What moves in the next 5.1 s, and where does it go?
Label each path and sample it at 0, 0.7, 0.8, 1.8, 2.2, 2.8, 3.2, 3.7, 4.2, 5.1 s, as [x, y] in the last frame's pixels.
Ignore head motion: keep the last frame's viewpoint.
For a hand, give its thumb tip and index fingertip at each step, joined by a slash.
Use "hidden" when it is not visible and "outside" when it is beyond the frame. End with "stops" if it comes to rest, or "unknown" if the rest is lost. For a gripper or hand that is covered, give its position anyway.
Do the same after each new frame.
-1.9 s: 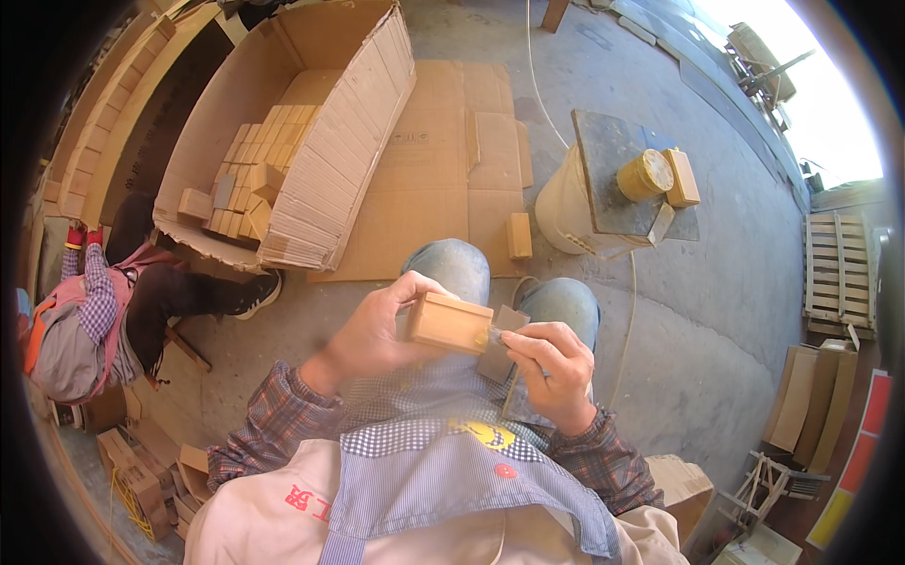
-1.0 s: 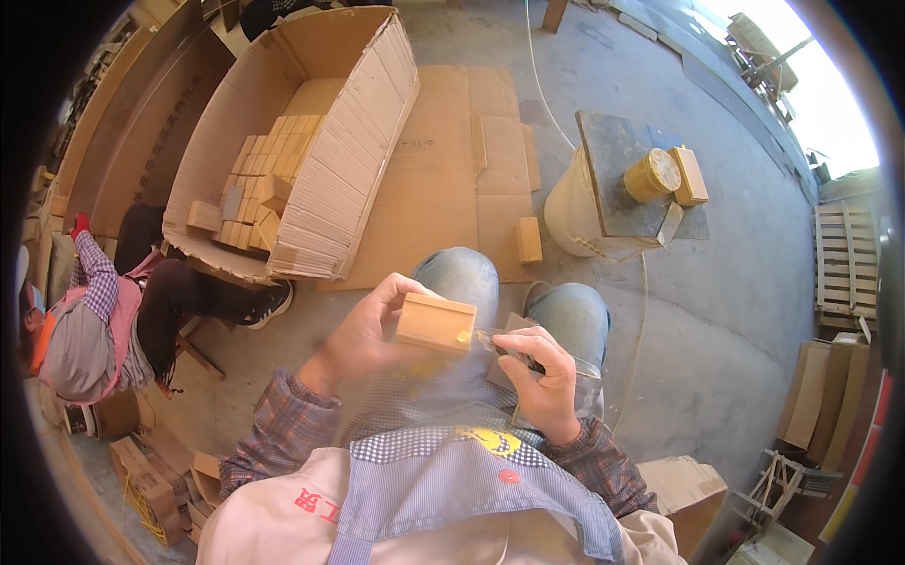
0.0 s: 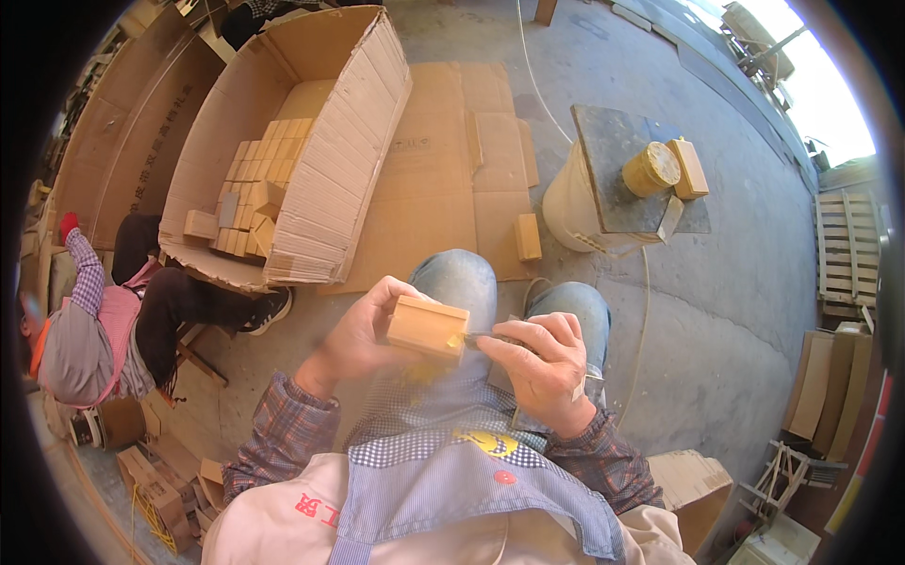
small wooden box: [428, 328] [427, 332] [427, 332] [459, 373] [450, 366] [446, 344] [457, 343] [459, 301] [465, 302] [459, 324]
green-handled putty knife: [495, 340] [506, 345] [506, 345] [530, 353] [529, 355] [515, 370] [519, 373] [680, 150] [674, 157] [677, 170]
left hand: [423, 362]/[421, 301] [398, 334]/[404, 285] [397, 331]/[405, 284] [439, 326]/[457, 310] [423, 304]/[463, 299] [409, 280]/[451, 277] [415, 287]/[455, 277] [482, 337]/[447, 275] [489, 340]/[451, 274] [486, 373]/[444, 292]
right hand: [504, 355]/[490, 342] [515, 349]/[507, 335] [513, 351]/[505, 337] [495, 338]/[503, 322] [502, 339]/[502, 325] [462, 379]/[492, 340] [486, 362]/[506, 325] [679, 154]/[680, 154] [666, 163]/[675, 161] [471, 384]/[493, 302]

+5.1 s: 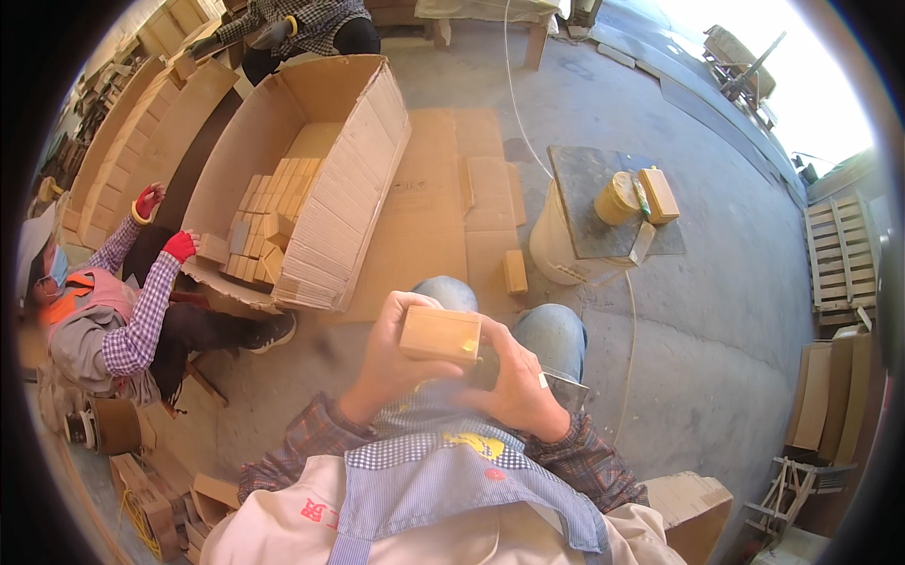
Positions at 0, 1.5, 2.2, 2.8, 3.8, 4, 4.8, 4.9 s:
small wooden box: [441, 335] [455, 358] [446, 359] [431, 355] [413, 354] stops
dark sanding pad with yellow edge: [563, 394] [563, 394] [563, 394] [563, 394] [541, 399] [522, 396] [455, 354] [450, 342]
left hand: [464, 376]/[429, 308] [449, 373]/[447, 366] [422, 354]/[415, 351] [403, 375]/[397, 326] [412, 380]/[401, 335] [412, 382]/[402, 336] stops
right hand: [452, 389]/[471, 318] [446, 381]/[466, 338] [446, 384]/[465, 340] [434, 387]/[458, 345] [471, 381]/[475, 370] [512, 391]/[526, 365] [439, 361]/[451, 352] [432, 352]/[449, 345]

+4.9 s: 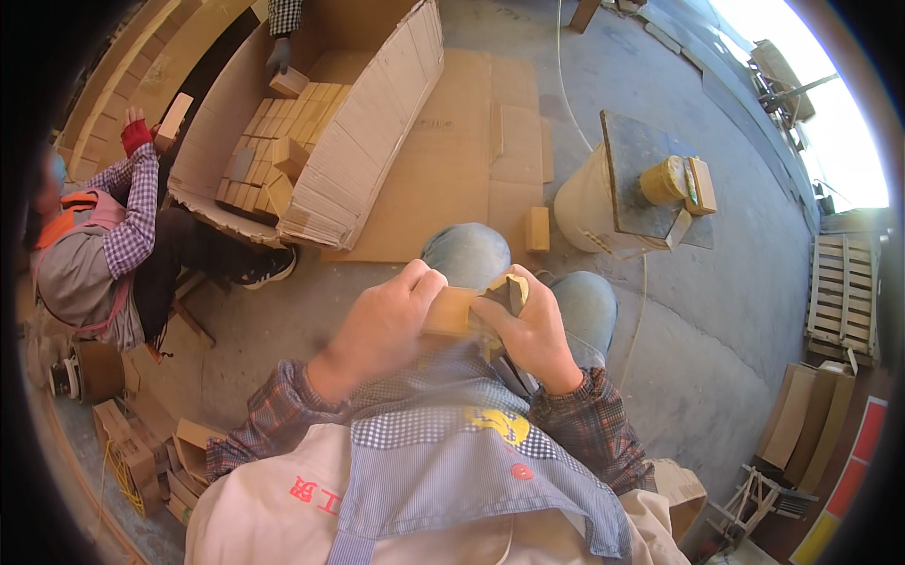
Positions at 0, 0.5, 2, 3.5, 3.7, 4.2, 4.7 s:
small wooden box: [448, 312] [443, 311] [480, 310] [532, 303] [532, 307] [540, 307] [541, 308]
left hand: [444, 340]/[440, 292] [439, 342]/[437, 292] [458, 335]/[467, 268] [529, 248]/[526, 238] [540, 242]/[526, 249] [539, 237]/[540, 243] [543, 246]/[538, 243]
right hand: [472, 309]/[490, 301] [463, 314]/[483, 306] [486, 373]/[518, 304] [538, 330]/[540, 294] [533, 336]/[544, 293] [552, 333]/[542, 298] [553, 332]/[544, 296]

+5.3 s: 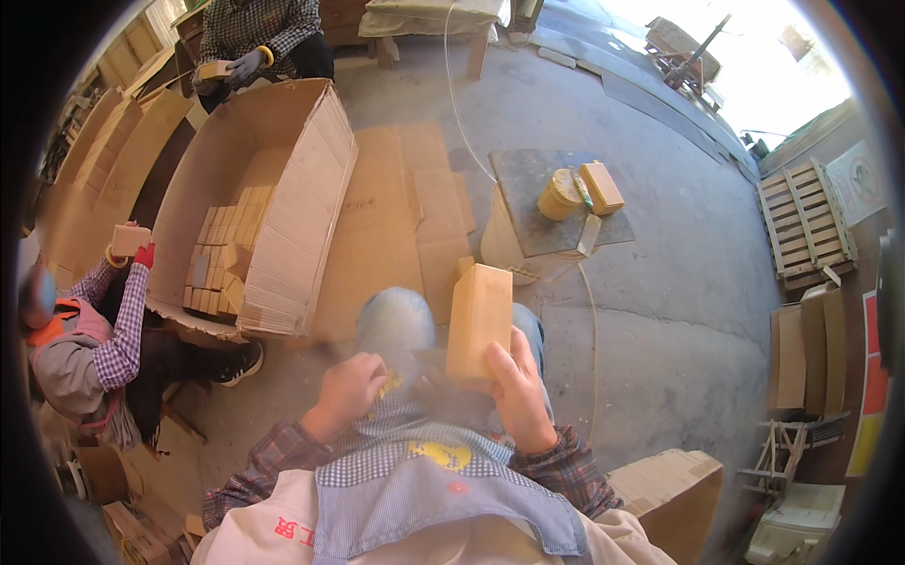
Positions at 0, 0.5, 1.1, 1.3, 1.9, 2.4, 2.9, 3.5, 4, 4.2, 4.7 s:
small wooden box: [479, 325] [483, 327] [558, 281] [596, 256] [597, 266] [585, 275] [564, 279] [505, 309] [503, 322] [505, 325] [472, 363]
green-handled putty knife: [583, 189] [583, 189] [583, 189] [583, 189] [583, 189] [583, 189] [583, 189] [578, 187] [588, 179] [587, 236] [553, 335]
left hand: [383, 381]/[376, 377] [484, 284]/[474, 264] [566, 243]/[540, 241] [595, 210]/[597, 225] [591, 222]/[599, 232] [582, 233]/[591, 245] [558, 249]/[567, 264] [506, 287]/[511, 296] [508, 301]/[509, 302] [509, 307]/[511, 296] [488, 346]/[499, 339]
right hand: [492, 341]/[490, 317] [480, 355]/[501, 316] [588, 296]/[553, 280] [629, 275]/[587, 258] [624, 294]/[589, 266] [609, 304]/[582, 272] [570, 310]/[566, 278] [580, 190]/[593, 189] [582, 188]/[589, 193] [588, 234]/[584, 237] [550, 337]/[550, 334]

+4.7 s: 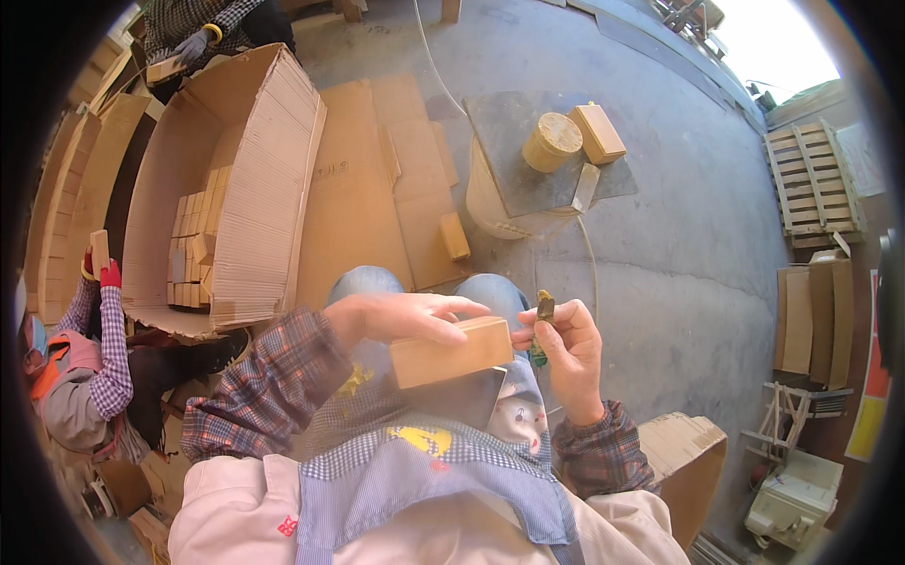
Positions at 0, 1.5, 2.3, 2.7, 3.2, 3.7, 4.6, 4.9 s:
small wooden box: [451, 353] [443, 351] [446, 351] [447, 350] [446, 348] [439, 344] [379, 339] [370, 375]
green-handled putty knife: [542, 325] [513, 333] [520, 344] [516, 343] [521, 341] [543, 291] [562, 145] [562, 145]
dark sanding pad with yellow edge: [460, 397] [460, 397] [460, 397] [460, 397] [460, 397] [460, 397] [448, 380] [443, 396]
left hand: [465, 338]/[483, 319] [464, 346]/[477, 334] [468, 345]/[478, 336] [468, 346]/[482, 330] [468, 343]/[479, 335] [459, 339]/[478, 328] [374, 335]/[373, 282] [366, 369]/[347, 326]
right hand: [540, 323]/[540, 319] [517, 356]/[498, 341] [526, 368]/[505, 341] [527, 365]/[504, 345] [528, 362]/[505, 341] [558, 299]/[552, 282] [459, 402]/[469, 375] [469, 409]/[464, 382]

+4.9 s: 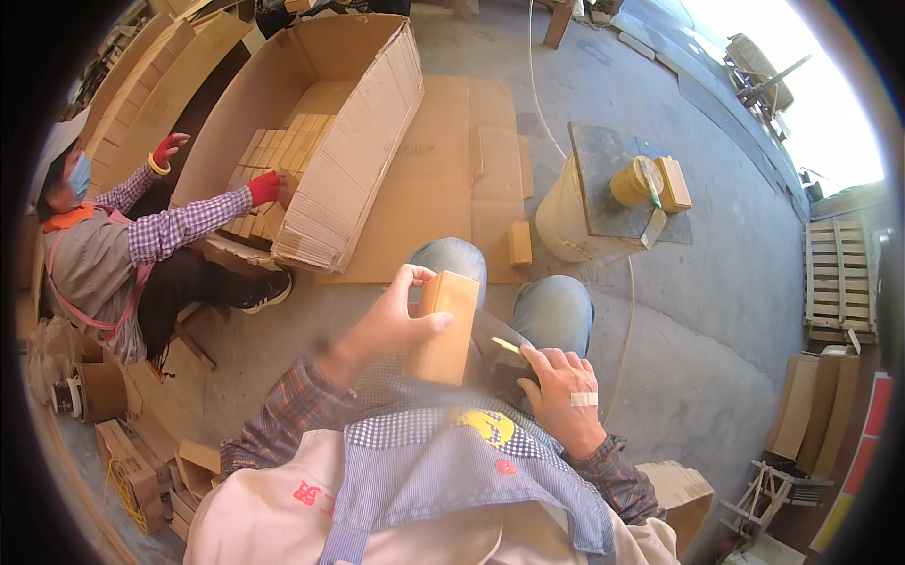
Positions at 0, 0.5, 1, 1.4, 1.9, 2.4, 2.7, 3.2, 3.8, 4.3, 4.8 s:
small wooden box: [444, 328] [446, 361] [450, 363] [450, 361] [445, 373] stops
dark sanding pad with yellow edge: [509, 363] [502, 359] [496, 364] [475, 383] [467, 364] [521, 370] [521, 370] [571, 357] [511, 387] [475, 356] [473, 359]
left hand: [448, 318]/[431, 279] [449, 381]/[438, 320] [438, 401]/[449, 326] [437, 404]/[456, 337] [441, 412]/[459, 348] [445, 409]/[460, 341] [445, 410]/[460, 342] [441, 408]/[458, 341] [439, 408]/[460, 341] [445, 411]/[462, 346] [447, 409]/[458, 342]
right hand: [523, 385]/[526, 358] [518, 375]/[528, 361] [490, 369]/[485, 356] [469, 378]/[472, 358] [460, 371]/[461, 358] [533, 332]/[514, 334] [540, 330]/[498, 342] [563, 381]/[574, 355] [503, 398]/[507, 382] [473, 370]/[473, 356] [465, 381]/[467, 363]

